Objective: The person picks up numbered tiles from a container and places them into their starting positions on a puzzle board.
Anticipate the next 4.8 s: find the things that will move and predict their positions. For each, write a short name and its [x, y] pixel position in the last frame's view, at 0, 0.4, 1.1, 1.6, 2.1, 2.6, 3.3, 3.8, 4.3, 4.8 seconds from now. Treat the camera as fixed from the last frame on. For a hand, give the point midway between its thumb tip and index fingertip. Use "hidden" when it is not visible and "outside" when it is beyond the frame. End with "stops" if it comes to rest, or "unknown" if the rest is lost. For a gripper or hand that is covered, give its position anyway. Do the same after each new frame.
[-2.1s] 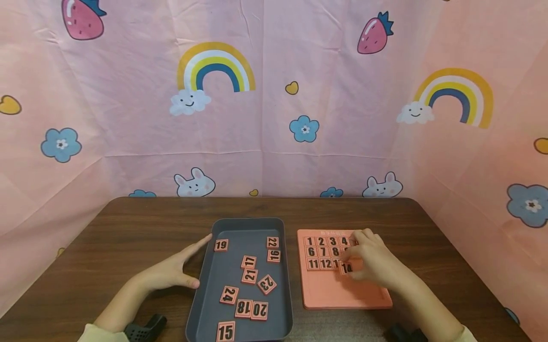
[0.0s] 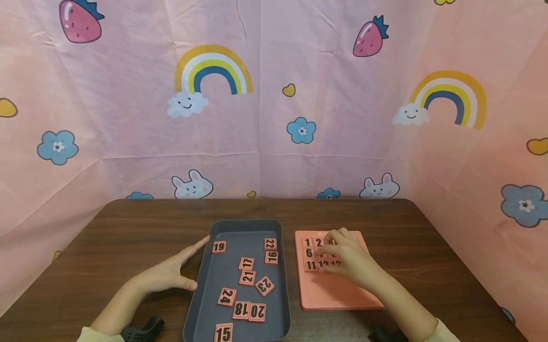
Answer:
pink number 15 tile: [223, 333] [223, 333] [223, 333] [223, 333] [223, 333] [221, 332] [240, 304] [275, 287] [305, 283] [336, 274]
right hand: [308, 263] [283, 265] [240, 282] [223, 296] [215, 323] [217, 332] [237, 303] [271, 290] [301, 285] [329, 274]

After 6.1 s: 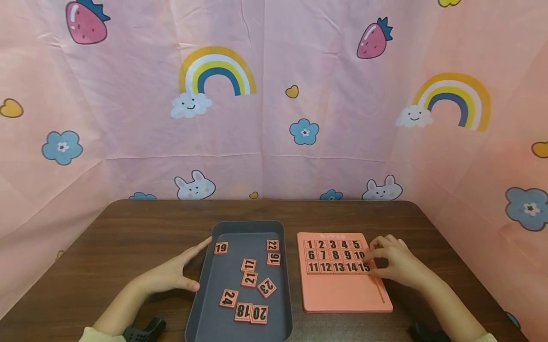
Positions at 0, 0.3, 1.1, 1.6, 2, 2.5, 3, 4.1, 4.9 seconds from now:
pink number 16 tile: [273, 258] [273, 258] [273, 258] [273, 258] [274, 258] [274, 258] [273, 258] [303, 262] [318, 281]
right hand: [355, 267] [340, 264] [278, 263] [263, 260] [261, 260] [264, 261] [263, 262] [294, 267] [308, 285]

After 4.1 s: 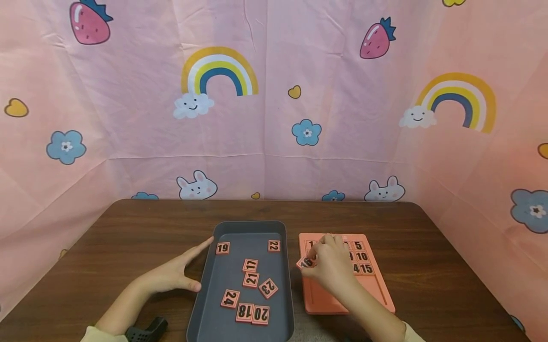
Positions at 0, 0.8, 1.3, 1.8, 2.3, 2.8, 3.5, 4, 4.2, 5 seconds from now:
pink number 16 tile: [305, 263] [320, 282] stops
pink number 17 tile: [250, 266] [250, 266] [250, 266] [250, 266] [250, 266] [250, 266] [250, 266] [251, 268] [253, 268] [273, 265]
right hand: [296, 267] [310, 286] [310, 289] [313, 289] [312, 287] [277, 266] [245, 263] [242, 267] [244, 268] [267, 267]

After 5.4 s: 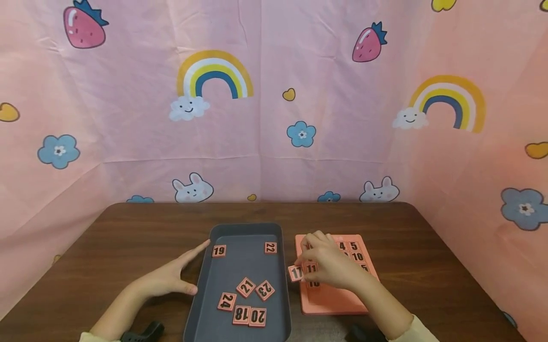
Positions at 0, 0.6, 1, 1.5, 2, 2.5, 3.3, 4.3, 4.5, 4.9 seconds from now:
pink number 17 tile: [295, 273] [328, 276] [329, 279] [326, 282] stops
right hand: [289, 274] [321, 280] [321, 282] [318, 284] [308, 281] [264, 285] [232, 302] [230, 316] stops

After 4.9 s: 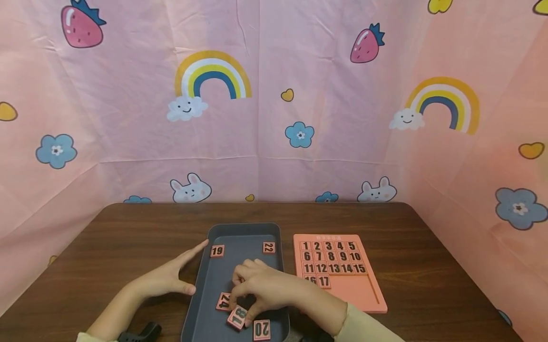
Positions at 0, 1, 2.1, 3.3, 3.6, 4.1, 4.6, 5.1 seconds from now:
pink number 18 tile: [237, 318] [307, 284] [337, 280] hidden hidden hidden [336, 279] [336, 279]
right hand: [231, 316] [300, 289] [328, 285] [290, 275] [269, 270] [235, 246] [214, 237] [210, 247]

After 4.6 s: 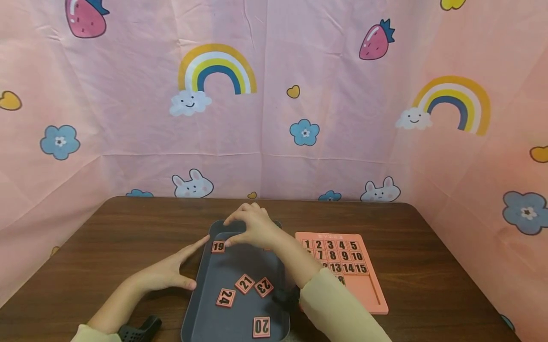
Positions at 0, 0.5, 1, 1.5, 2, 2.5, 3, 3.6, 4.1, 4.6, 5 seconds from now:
pink number 19 tile: [218, 247] [218, 247] [219, 247] [223, 244] [228, 243] [248, 251] [274, 276] [318, 278] [344, 278] [355, 279] [352, 280]
right hand: [216, 236] [212, 245] [212, 249] [217, 245] [221, 245] [241, 254] [268, 277] [311, 281] [335, 280] [345, 280] [342, 282]

